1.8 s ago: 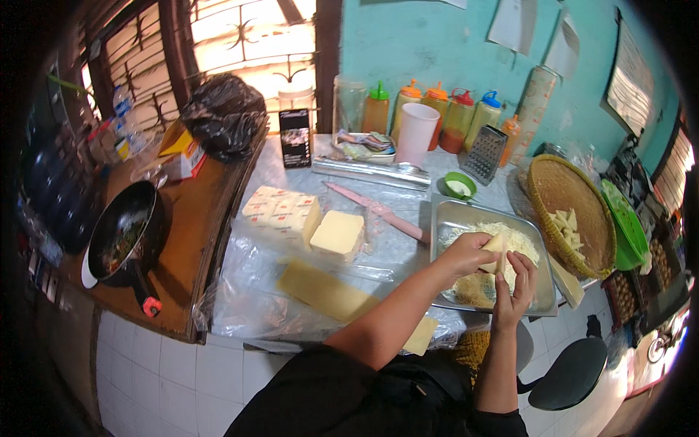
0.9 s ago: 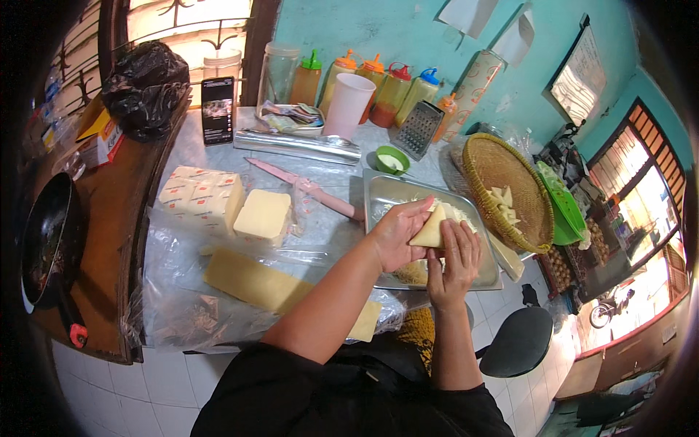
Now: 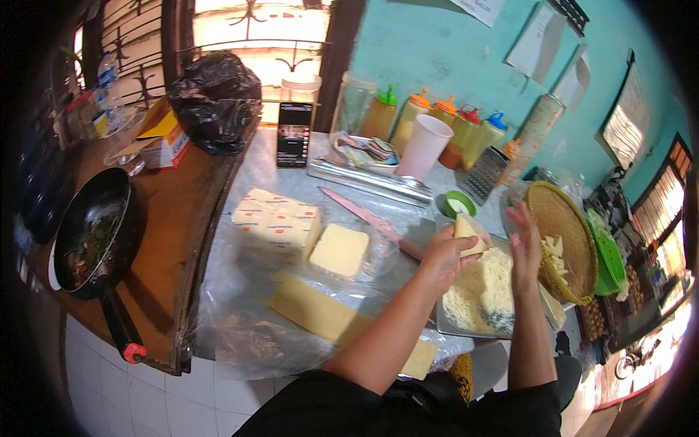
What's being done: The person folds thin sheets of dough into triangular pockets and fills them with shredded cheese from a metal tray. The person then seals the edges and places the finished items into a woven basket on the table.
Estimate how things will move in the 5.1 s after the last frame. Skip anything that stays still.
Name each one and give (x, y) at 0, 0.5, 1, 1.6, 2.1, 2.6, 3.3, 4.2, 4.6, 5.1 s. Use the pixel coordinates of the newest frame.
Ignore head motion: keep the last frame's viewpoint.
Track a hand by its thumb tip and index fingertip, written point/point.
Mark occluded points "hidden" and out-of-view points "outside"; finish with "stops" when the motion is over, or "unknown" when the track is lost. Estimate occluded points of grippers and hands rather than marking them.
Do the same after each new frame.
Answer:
small metal spoon: hidden hidden hidden hidden (492, 207) (501, 223) (515, 244) (514, 255) (513, 255) (505, 251)
left hand: (478, 238)/(477, 226) (477, 232)/(478, 217) (480, 233)/(479, 213) (476, 242)/(479, 204) (471, 244)/(477, 207) (463, 240)/(467, 206) (466, 243)/(469, 212) (466, 242)/(471, 211) (470, 247)/(473, 213) (474, 250)/(478, 218)
right hand: (503, 238)/(515, 207) (473, 215)/(479, 215) (476, 221)/(483, 218) (491, 233)/(490, 215) (506, 228)/(500, 219) (526, 260)/(518, 245) (525, 282)/(523, 262) (526, 297)/(521, 279) (523, 298)/(522, 281) (526, 286)/(521, 269)

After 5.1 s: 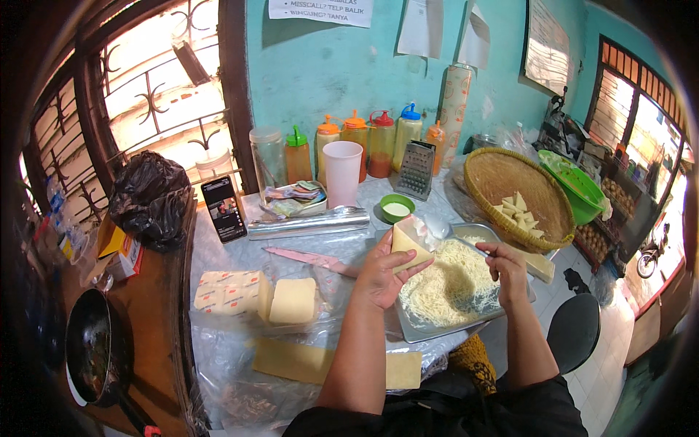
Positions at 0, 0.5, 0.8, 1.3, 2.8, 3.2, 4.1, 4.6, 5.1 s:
triangular folded dough pocket: (410, 244) (399, 235) (426, 239) (431, 248) (418, 267) (429, 266) (459, 272) (450, 257) (440, 248)
small metal spoon: (453, 239) (418, 213) stops
left hand: (415, 255)/(411, 221) (403, 244)/(397, 219) (424, 251)/(423, 217) (434, 261)/(437, 226) (404, 229)/(433, 227) (408, 226)/(442, 229) (448, 265)/(452, 255) (441, 257)/(441, 244) (434, 249)/(432, 240)
right hand: (489, 262)/(479, 248) (430, 212)/(428, 204) (458, 211)/(437, 223) (461, 238)/(453, 235) (419, 280)/(422, 237) (428, 278)/(430, 238) (477, 260)/(464, 235) (447, 302)/(464, 256) (440, 305)/(458, 266)

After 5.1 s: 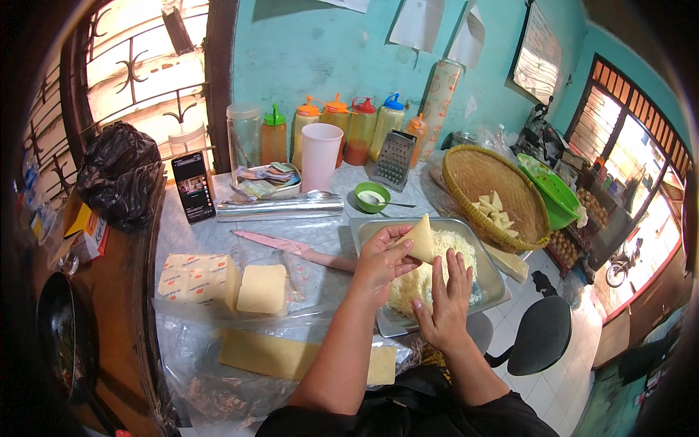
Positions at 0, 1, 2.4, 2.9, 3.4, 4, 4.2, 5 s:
triangular folded dough pocket: (418, 240) (352, 218) (373, 216) (380, 214) (381, 213) (378, 216) (386, 219) (406, 237)
left hand: (412, 241)/(410, 231) (340, 223)/(335, 217) (358, 220)/(363, 212) (367, 220)/(371, 207) (372, 221)/(375, 208) (369, 222)/(371, 210) (374, 224)/(377, 210) (390, 231)/(400, 223)
right hand: (416, 299)/(436, 260) (366, 201)/(371, 194) (390, 254)/(386, 220) (398, 253)/(396, 222) (392, 251)/(394, 214) (390, 249)/(395, 212) (403, 240)/(407, 211) (445, 238)/(408, 217)

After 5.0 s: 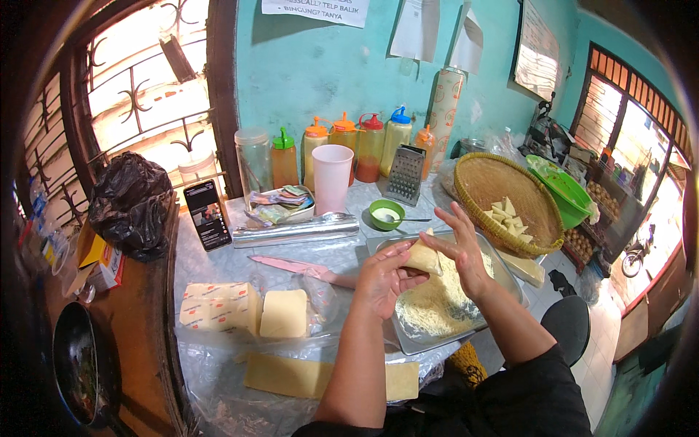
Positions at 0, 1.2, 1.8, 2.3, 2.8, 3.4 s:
triangular folded dough pocket: (423, 256) (424, 256) (437, 274) (496, 186) hidden hidden
left hand: (407, 251)/(416, 241) (406, 256)/(411, 243) (423, 268)/(428, 255) (414, 257)/(400, 238) (487, 289)/(492, 273) (412, 392)/(422, 373)
right hand: (462, 255)/(424, 235) (434, 300)/(439, 267) (454, 276)/(458, 240) (517, 193)/(511, 184) (518, 367)/(525, 347) (485, 404)/(472, 407)

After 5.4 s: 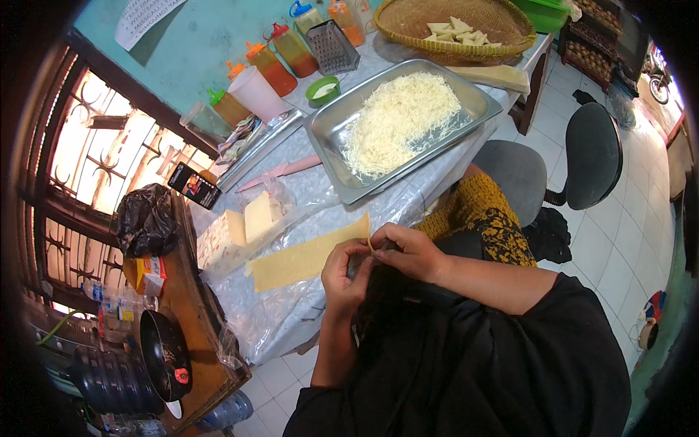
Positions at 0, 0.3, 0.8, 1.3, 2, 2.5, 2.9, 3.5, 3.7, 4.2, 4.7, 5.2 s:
single thin dough sheet: hidden hidden hidden hidden hidden hidden hidden hidden hidden hidden (349, 237) (274, 256)
left hand: (368, 259)/(365, 252) (367, 257)/(364, 248) (370, 256)/(365, 250) (366, 254)/(364, 252) (363, 250)/(363, 246) (363, 249)/(360, 244) (363, 248)/(359, 245) (366, 251)/(354, 234) (365, 248)/(355, 235) (361, 242)/(357, 240) (351, 241)/(341, 229) (209, 275)/(205, 262)
right hand: (377, 254)/(374, 245) (376, 252)/(373, 243) (376, 253)/(376, 243) (376, 253)/(375, 245) (380, 253)/(381, 249) (385, 254)/(386, 252) (379, 243)/(379, 232) (366, 248)/(367, 244) (368, 252)/(368, 247) (371, 244)/(372, 240) (373, 236)/(373, 236) (382, 214)/(387, 217)

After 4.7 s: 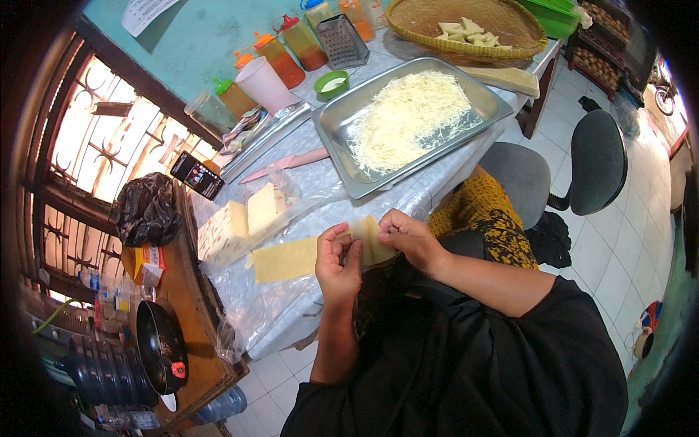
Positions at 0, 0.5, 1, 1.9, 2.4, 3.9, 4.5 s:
single thin dough sheet: (355, 236) (277, 253) (211, 253) (420, 290) (350, 240) (468, 231) (435, 236)
stack of long yellow dough strips: (310, 257) (318, 245) (311, 249) (333, 251) stops
left hand: (357, 240)/(347, 228) (209, 271)/(205, 257) (126, 263)/(125, 250) (299, 249)/(312, 169) (233, 213)/(239, 177) (422, 230)/(438, 188) (386, 205)/(437, 193)
right hand: (379, 236)/(380, 236) (390, 214)/(394, 217) (392, 217)/(395, 219) (460, 250)/(412, 215) (446, 255)/(419, 247) (487, 225)/(471, 191) (450, 267)/(450, 261)

